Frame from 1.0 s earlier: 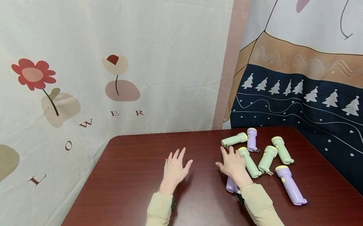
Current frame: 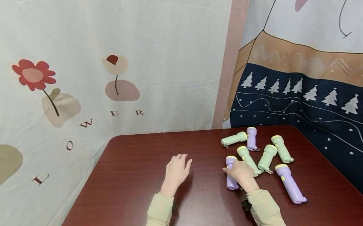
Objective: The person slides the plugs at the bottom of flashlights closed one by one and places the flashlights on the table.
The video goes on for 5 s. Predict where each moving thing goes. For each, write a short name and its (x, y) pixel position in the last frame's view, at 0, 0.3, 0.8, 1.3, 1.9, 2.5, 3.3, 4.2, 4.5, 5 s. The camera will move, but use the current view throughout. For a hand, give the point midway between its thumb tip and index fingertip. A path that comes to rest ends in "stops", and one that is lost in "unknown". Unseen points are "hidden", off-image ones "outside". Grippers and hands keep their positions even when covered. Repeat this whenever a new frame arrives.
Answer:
purple flashlight: (232, 173) (230, 171) (227, 168) (223, 163) (220, 158) (219, 157) stops
left hand: (184, 158) (185, 159) (185, 160) (189, 161) (204, 164) (211, 167) stops
right hand: (226, 170) (224, 168) (221, 166) (218, 159) (216, 154) (216, 153) (214, 152) stops

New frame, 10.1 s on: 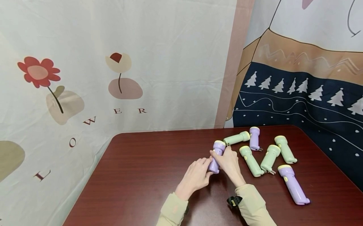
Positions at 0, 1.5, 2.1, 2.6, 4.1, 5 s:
purple flashlight: (217, 157) (166, 165) (161, 168) stops
left hand: (207, 166) (145, 151) (142, 151) (144, 153) (158, 162) (158, 162)
right hand: (214, 152) (161, 160) (155, 163) (156, 163) (235, 146) (243, 156)

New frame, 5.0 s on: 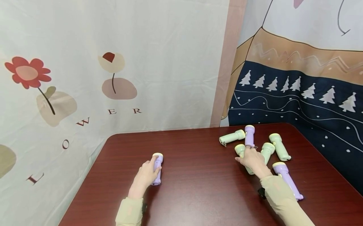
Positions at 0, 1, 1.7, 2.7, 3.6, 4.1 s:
light green flashlight: (246, 159) (246, 159) (245, 159) (242, 158) (233, 157) (228, 157)
left hand: (153, 162) (153, 163) (153, 163) (155, 160) (174, 157) (190, 161)
right hand: (239, 155) (239, 156) (238, 156) (235, 156) (226, 152) (222, 152)

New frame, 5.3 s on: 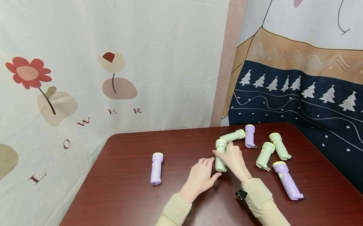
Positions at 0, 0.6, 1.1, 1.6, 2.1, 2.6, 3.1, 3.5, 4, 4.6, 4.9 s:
light green flashlight: (221, 156) (219, 155) (219, 155) (216, 157) stops
right hand: (216, 150) (214, 151) (213, 150) (210, 152) stops

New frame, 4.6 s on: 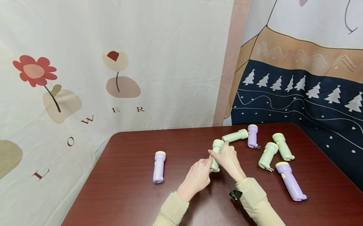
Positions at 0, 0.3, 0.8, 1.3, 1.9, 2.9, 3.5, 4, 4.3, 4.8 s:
light green flashlight: (216, 156) (216, 157) (214, 157) (215, 158) (213, 160) (191, 165) (175, 167) (172, 167) stops
left hand: (207, 164) (208, 165) (200, 164) (170, 157) (153, 162) stops
right hand: (213, 149) (212, 149) (209, 152) (209, 154) (207, 154) (184, 159) (169, 160) (166, 160) stops

